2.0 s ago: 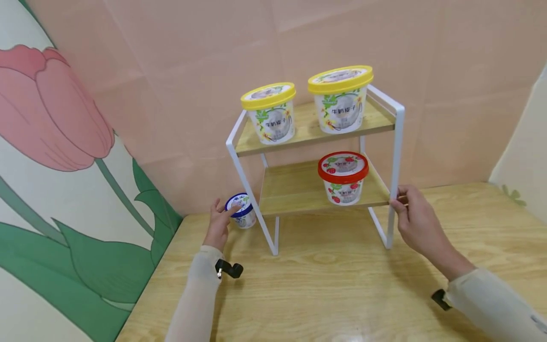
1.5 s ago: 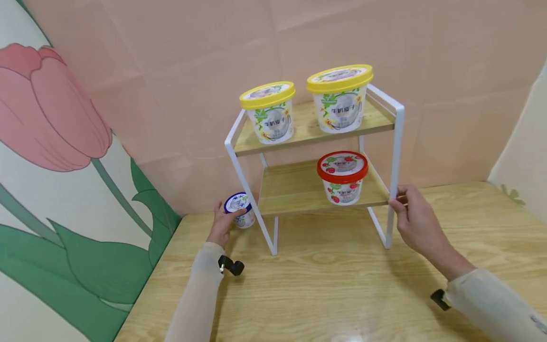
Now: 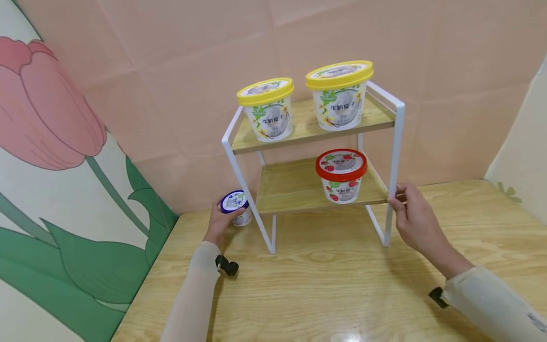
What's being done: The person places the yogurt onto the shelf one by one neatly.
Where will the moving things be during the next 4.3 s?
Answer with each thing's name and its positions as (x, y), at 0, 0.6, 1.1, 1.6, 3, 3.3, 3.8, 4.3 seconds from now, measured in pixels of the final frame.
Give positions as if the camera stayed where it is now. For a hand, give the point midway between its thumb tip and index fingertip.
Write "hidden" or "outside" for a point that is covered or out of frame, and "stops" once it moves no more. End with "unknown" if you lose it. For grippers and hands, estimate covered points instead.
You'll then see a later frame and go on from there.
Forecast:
white yogurt tub with blue lid: (237, 208) (238, 212) (239, 215) (239, 222) (241, 242) (241, 244) (243, 248) (246, 253)
left hand: (243, 203) (244, 208) (244, 212) (244, 218) (246, 239) (247, 242) (248, 246) (252, 251)

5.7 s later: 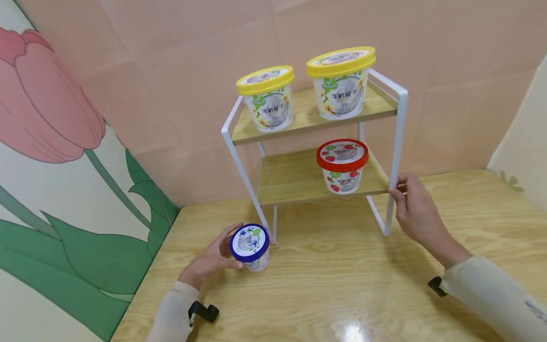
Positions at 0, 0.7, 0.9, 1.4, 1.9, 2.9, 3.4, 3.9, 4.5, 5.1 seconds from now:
white yogurt tub with blue lid: (251, 248) (253, 249) (256, 251) (265, 252) (278, 253) (294, 249) (294, 248) (288, 234) (281, 203) (283, 191)
left hand: (252, 242) (256, 245) (259, 247) (268, 250) (282, 249) (295, 243) (298, 243) (290, 227) (282, 193) (283, 184)

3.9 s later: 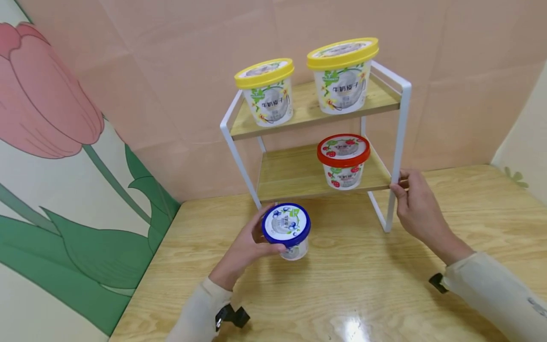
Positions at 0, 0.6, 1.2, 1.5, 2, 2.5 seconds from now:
white yogurt tub with blue lid: (288, 231) (281, 200) (283, 187) (286, 183) (286, 177) (286, 172)
left hand: (290, 223) (281, 190) (283, 180) (283, 177) (283, 170) (281, 165)

